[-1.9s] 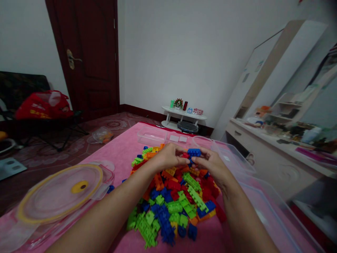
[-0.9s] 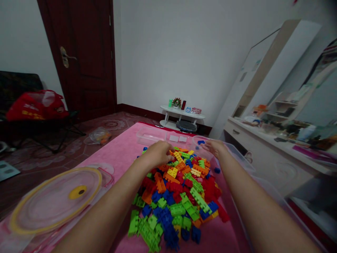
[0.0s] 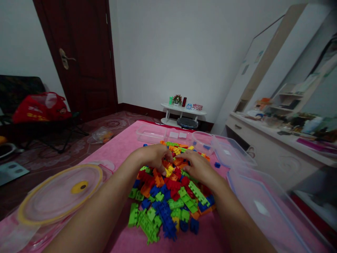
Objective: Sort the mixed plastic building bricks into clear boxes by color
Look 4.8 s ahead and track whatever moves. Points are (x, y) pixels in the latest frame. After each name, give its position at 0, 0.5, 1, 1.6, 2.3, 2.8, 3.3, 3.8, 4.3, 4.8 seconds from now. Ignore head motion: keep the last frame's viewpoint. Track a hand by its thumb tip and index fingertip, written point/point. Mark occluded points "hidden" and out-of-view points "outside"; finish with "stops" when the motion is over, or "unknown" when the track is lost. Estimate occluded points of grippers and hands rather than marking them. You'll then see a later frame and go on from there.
bunch of orange bricks: (178, 161) (177, 160) (178, 148) (181, 147) (187, 151) (232, 139) (240, 148) (212, 137) (183, 132) (172, 141)
left hand: (163, 173)/(173, 163) (165, 155)/(170, 155) (173, 143)/(175, 143) (179, 149)/(184, 149) (185, 151)/(188, 153) (166, 135)/(166, 133) (166, 133)/(165, 132) (164, 139)/(164, 137) (154, 149)/(154, 147) (150, 158)/(153, 151)
right hand: (186, 168)/(176, 158) (184, 168)/(185, 161) unknown

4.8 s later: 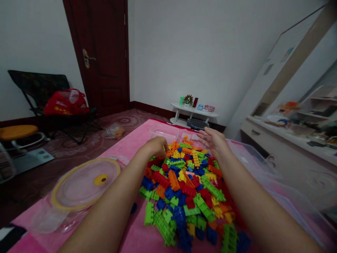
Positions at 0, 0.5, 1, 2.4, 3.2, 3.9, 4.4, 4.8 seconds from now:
bunch of yellow bricks: hidden hidden (198, 161) (240, 150) (250, 158) (261, 167) stops
left hand: (165, 158)/(168, 151) (173, 156)/(173, 154) (177, 149)/(171, 149) (205, 142)/(205, 136) (168, 117)/(166, 113) (168, 121)/(166, 117) (178, 130)/(178, 127) (187, 158)/(191, 154)
right hand: (203, 128)/(206, 129) (194, 178)/(185, 170) (200, 156)/(197, 155) (239, 143)/(238, 143) (246, 132)/(241, 129) unknown

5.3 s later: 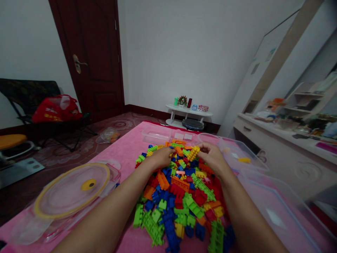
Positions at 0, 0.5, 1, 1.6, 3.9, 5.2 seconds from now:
bunch of yellow bricks: (194, 153) (203, 143) (200, 147) hidden (235, 155) (235, 155)
left hand: (170, 157)/(176, 154) (177, 164)/(176, 149) (175, 158)/(174, 155) (174, 160)/(175, 159) (183, 155)/(184, 154) (198, 152)/(196, 148)
right hand: (198, 153)/(197, 151) (203, 147)/(206, 144) (194, 146)/(193, 145) unknown

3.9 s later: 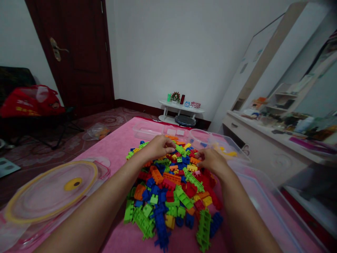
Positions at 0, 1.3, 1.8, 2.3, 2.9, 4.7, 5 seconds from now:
bunch of orange bricks: hidden (179, 147) (177, 142) (175, 138) stops
long red brick: (168, 184) (168, 184) (168, 184) (168, 184) (171, 182) hidden (147, 131)
left hand: (174, 151)/(176, 149) (188, 147)/(187, 144) unknown

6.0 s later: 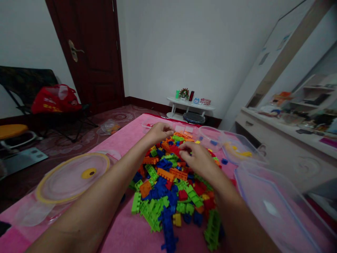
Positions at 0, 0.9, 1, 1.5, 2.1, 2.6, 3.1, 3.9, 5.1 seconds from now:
bunch of red bricks: (176, 150) (214, 162) (214, 163) (204, 145) (179, 146) (186, 153) (188, 152) (158, 124) (158, 124)
left hand: (174, 134)/(176, 134) (184, 155)/(188, 154) (185, 155)/(188, 153) (194, 131)/(201, 143) (187, 139)/(188, 140) (195, 137)/(198, 145) (193, 133)/(200, 148) (164, 110)/(161, 112) (167, 149)/(171, 148)
right hand: (182, 153)/(179, 154) (214, 170)/(214, 165) (216, 171)/(215, 164) (199, 149)/(199, 140) (224, 180)/(219, 174) (215, 155)/(210, 149) (202, 143)/(197, 133) (223, 129)/(221, 126) (207, 159)/(202, 150)

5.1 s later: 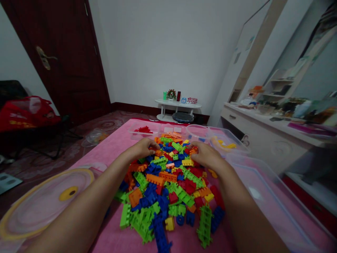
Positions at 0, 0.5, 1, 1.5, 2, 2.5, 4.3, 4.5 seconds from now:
bunch of orange bricks: (193, 150) (188, 144) (166, 149) (167, 148) (163, 147) (170, 132) (165, 137) (165, 137)
left hand: (155, 153)/(160, 151) (157, 155)/(158, 152) (163, 140)/(164, 142) (164, 134)/(171, 140) (165, 140)/(167, 140) (172, 117)/(169, 118) (165, 154)/(168, 151) (163, 151)/(167, 150)
right hand: (194, 156)/(189, 149) (191, 147)/(187, 137) (173, 160)/(175, 157) (170, 155)/(174, 152) (181, 139)/(182, 134) (198, 131)/(198, 127) (162, 172)/(157, 165) (137, 211)/(127, 202)

